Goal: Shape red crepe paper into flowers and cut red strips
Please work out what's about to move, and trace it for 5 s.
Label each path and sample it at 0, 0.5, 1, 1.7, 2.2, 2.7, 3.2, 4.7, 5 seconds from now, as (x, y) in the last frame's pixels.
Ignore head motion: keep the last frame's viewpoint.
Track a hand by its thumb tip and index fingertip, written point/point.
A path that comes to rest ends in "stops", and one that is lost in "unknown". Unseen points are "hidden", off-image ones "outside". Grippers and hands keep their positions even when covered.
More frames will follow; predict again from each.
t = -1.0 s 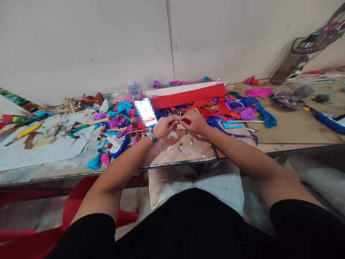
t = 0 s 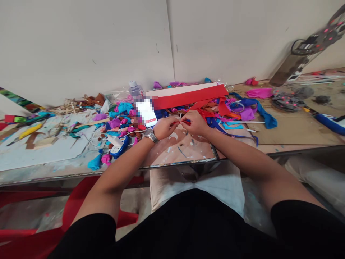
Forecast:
left hand: (179, 124)/(179, 123) (178, 125)/(179, 124) (179, 125)/(178, 126) (177, 117)/(178, 129) (181, 123)/(177, 129) (182, 125)/(179, 130) (180, 122)/(179, 127) stops

